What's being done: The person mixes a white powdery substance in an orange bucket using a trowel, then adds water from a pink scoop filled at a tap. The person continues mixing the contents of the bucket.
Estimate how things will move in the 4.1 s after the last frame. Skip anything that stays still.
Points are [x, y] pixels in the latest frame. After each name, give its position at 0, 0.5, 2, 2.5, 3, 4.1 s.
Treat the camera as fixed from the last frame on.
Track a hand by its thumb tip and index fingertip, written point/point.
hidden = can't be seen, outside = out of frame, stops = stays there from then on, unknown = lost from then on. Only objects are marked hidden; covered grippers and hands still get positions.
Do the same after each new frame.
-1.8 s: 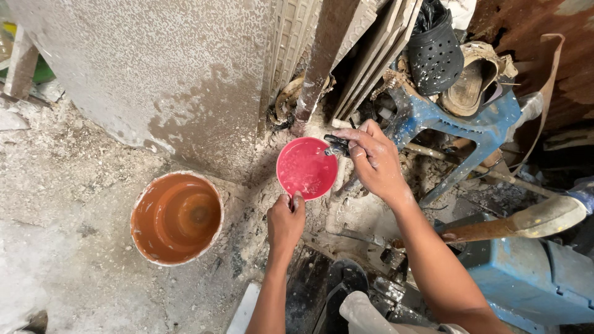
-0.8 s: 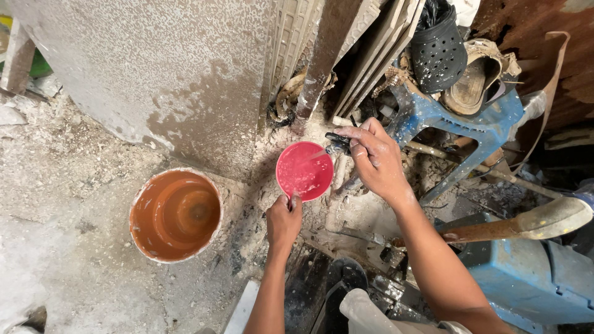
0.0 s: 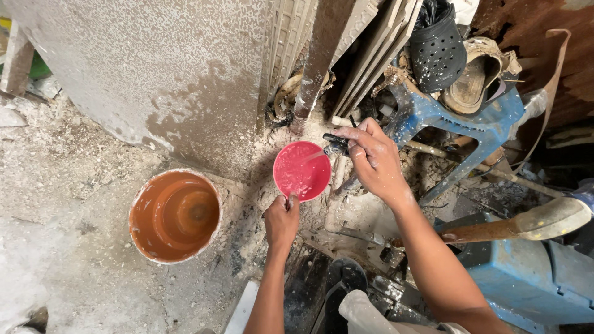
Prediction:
pink plastic scoop: [302, 172] [303, 173] [305, 170] [306, 172] [305, 172] [202, 195]
black tap handle: [336, 140] [336, 141] [341, 145] [344, 157] [354, 168] [339, 151]
left hand: [293, 194]/[293, 210] [293, 196]/[292, 209] [296, 194]/[296, 209] [295, 197]/[296, 212] [295, 195]/[297, 211] [209, 223]/[218, 241]
right hand: [359, 145]/[340, 132] [359, 146]/[340, 133] [365, 147]/[343, 136] [365, 152]/[344, 152] [365, 156]/[355, 166] [260, 192]/[255, 201]

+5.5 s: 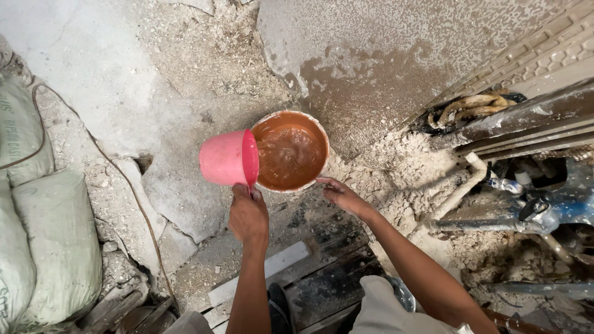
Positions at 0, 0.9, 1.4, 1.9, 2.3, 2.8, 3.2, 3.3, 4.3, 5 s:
pink plastic scoop: [230, 159] [268, 141] [330, 145] [430, 180] [442, 187] [444, 185] [446, 185] [444, 184] [439, 182] [430, 177]
black tap handle: [533, 208] [533, 208] [533, 208] [533, 208] hidden hidden hidden hidden hidden [523, 181]
left hand: [254, 189]/[244, 191] [275, 182]/[271, 171] [325, 180]/[318, 176] [406, 209]/[398, 201] [417, 219]/[407, 213] [421, 214]/[411, 214] [424, 209]/[411, 213] [421, 206]/[411, 214] [417, 203]/[410, 208] [410, 200]/[404, 203]
right hand: [322, 192]/[314, 179] [332, 185]/[325, 176] [399, 202]/[389, 178] [513, 232]/[508, 210] [506, 169]/[510, 164] [509, 175]/[515, 168] [510, 176]/[516, 171] [511, 176]/[517, 171] [511, 176]/[517, 172] [542, 193]/[530, 172]

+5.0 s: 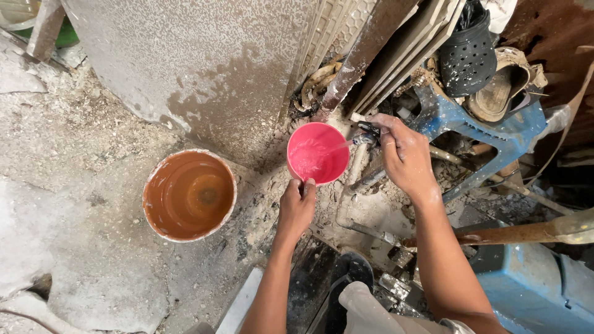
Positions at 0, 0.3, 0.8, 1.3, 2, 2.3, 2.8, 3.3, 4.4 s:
pink plastic scoop: [317, 154] [319, 153] [319, 153] [320, 154] [322, 155] [321, 155] [322, 156] [322, 157] [281, 160]
black tap handle: [368, 128] [368, 128] [367, 128] [366, 129] [368, 130] [367, 130] [368, 134] [370, 147] [382, 145]
left hand: [311, 182]/[310, 186] [312, 181]/[311, 188] [312, 181]/[311, 189] [312, 182]/[312, 189] [314, 184]/[314, 191] [314, 182]/[313, 192] [314, 183]/[313, 190] [314, 184]/[313, 194] [278, 190]/[271, 208]
right hand: [389, 130]/[374, 117] [389, 131]/[372, 118] [387, 132]/[370, 120] [387, 133]/[369, 120] [389, 133]/[369, 121] [389, 135]/[369, 122] [390, 137]/[367, 129] [389, 147]/[368, 146] [383, 188]/[360, 186]

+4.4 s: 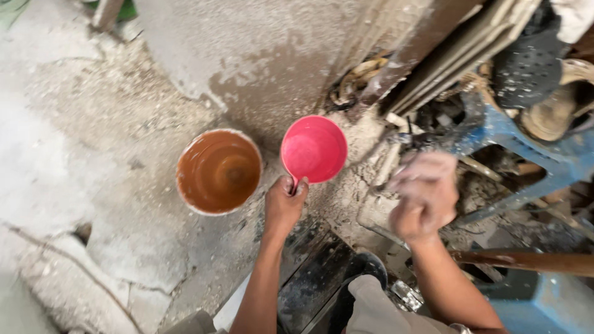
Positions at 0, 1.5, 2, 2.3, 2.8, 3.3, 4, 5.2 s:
pink plastic scoop: [314, 149] outside hidden hidden hidden outside outside hidden
orange bucket: [219, 172] [219, 172] [219, 172] [219, 172] [206, 175] [158, 259] hidden hidden
left hand: [305, 180]/[296, 196] outside outside [185, 166]/[149, 159] [168, 188]/[171, 190] [62, 333]/outside unknown
right hand: [416, 190]/[391, 185] [374, 199]/[369, 191] [339, 184]/[328, 180] [286, 163]/[282, 158] [212, 150]/[229, 157] [179, 182]/[207, 193] unknown

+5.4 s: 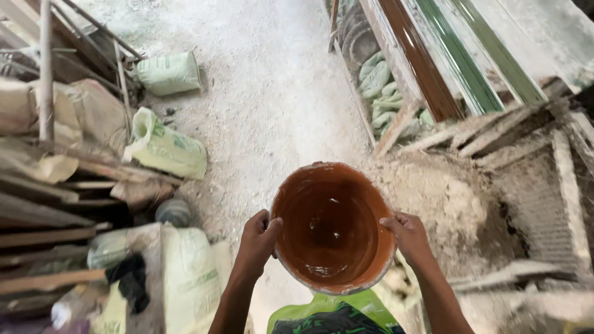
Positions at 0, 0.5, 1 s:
orange bucket: [332, 228] [313, 97] [284, 20]
left hand: [279, 220]/[275, 232] [270, 78]/[269, 87] outside/[241, 2]
right hand: [384, 220]/[379, 222] [353, 76]/[355, 85] [314, 1]/[316, 8]

